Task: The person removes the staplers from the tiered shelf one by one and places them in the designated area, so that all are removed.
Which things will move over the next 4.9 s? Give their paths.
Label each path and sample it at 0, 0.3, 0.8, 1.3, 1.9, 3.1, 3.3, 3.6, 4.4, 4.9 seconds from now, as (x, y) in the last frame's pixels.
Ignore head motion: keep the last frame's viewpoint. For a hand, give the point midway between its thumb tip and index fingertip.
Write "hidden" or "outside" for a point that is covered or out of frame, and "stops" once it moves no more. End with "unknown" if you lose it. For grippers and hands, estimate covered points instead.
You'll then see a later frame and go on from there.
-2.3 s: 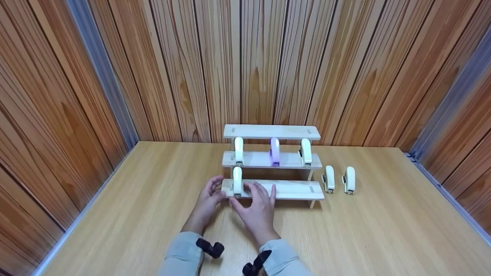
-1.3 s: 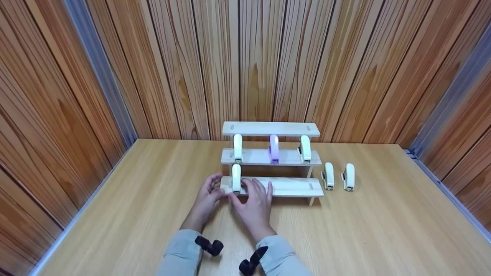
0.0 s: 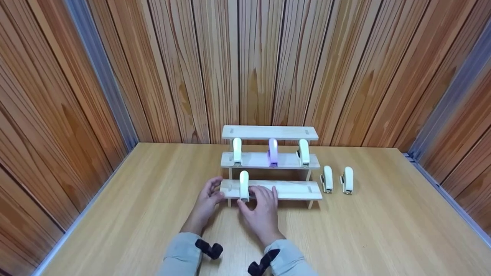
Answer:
white stapler: (244, 185) (249, 183) (256, 180) (274, 180) (290, 181) (329, 186) (338, 186) (349, 188) (361, 189) (370, 188)
right hand: (246, 195) (250, 193) (258, 190) (276, 189) (292, 190) (332, 195) (341, 195) (352, 194) (363, 195) (371, 196)

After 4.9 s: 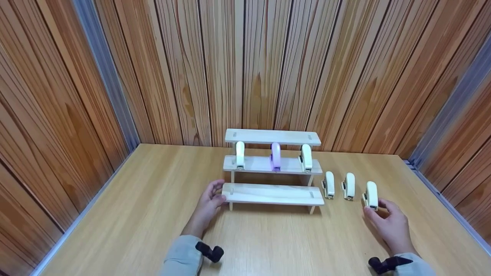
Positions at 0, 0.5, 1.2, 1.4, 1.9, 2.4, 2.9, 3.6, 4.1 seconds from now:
right hand: (373, 203) (374, 202) (375, 197) (375, 196) (376, 196) (375, 196) (376, 196) (376, 195) (388, 193)

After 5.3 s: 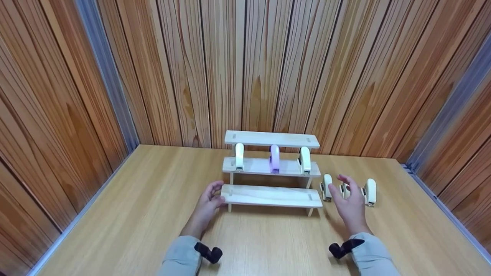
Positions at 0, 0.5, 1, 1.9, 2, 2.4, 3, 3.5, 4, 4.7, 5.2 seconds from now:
right hand: (338, 180) (326, 175) (316, 172) (309, 167) (309, 167) (308, 167) (306, 166) (305, 168) (306, 169) (308, 165) (308, 165)

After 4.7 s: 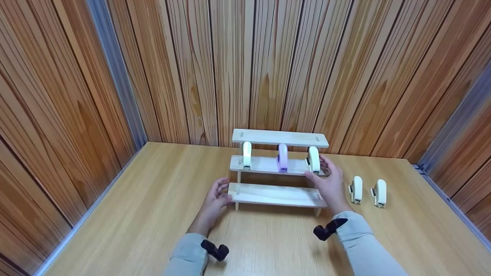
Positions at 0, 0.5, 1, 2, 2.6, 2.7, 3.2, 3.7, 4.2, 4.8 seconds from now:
white stapler: (314, 159) (313, 159) (315, 163) (321, 169) (327, 174) (329, 175) (337, 180) (342, 188) (343, 194) (342, 201)
right hand: (317, 164) (316, 164) (318, 167) (324, 173) (330, 179) (332, 179) (340, 184) (345, 192) (347, 199) (347, 205)

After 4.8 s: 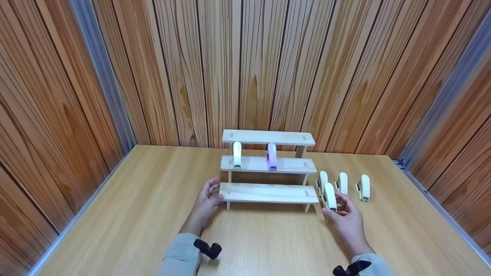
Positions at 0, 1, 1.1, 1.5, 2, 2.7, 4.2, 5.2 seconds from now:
white stapler: (329, 196) (328, 203) (328, 204) (328, 206) (330, 207) (330, 209) (336, 207) (336, 207)
right hand: (333, 200) (331, 207) (330, 209) (331, 211) (331, 210) (332, 211) (308, 172) (284, 166)

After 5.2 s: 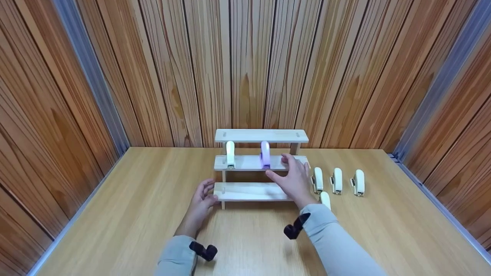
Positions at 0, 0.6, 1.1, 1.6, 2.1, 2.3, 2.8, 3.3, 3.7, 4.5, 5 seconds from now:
right hand: (278, 163) (269, 161) (269, 161) (268, 162) (268, 163) (269, 164) (271, 160) stops

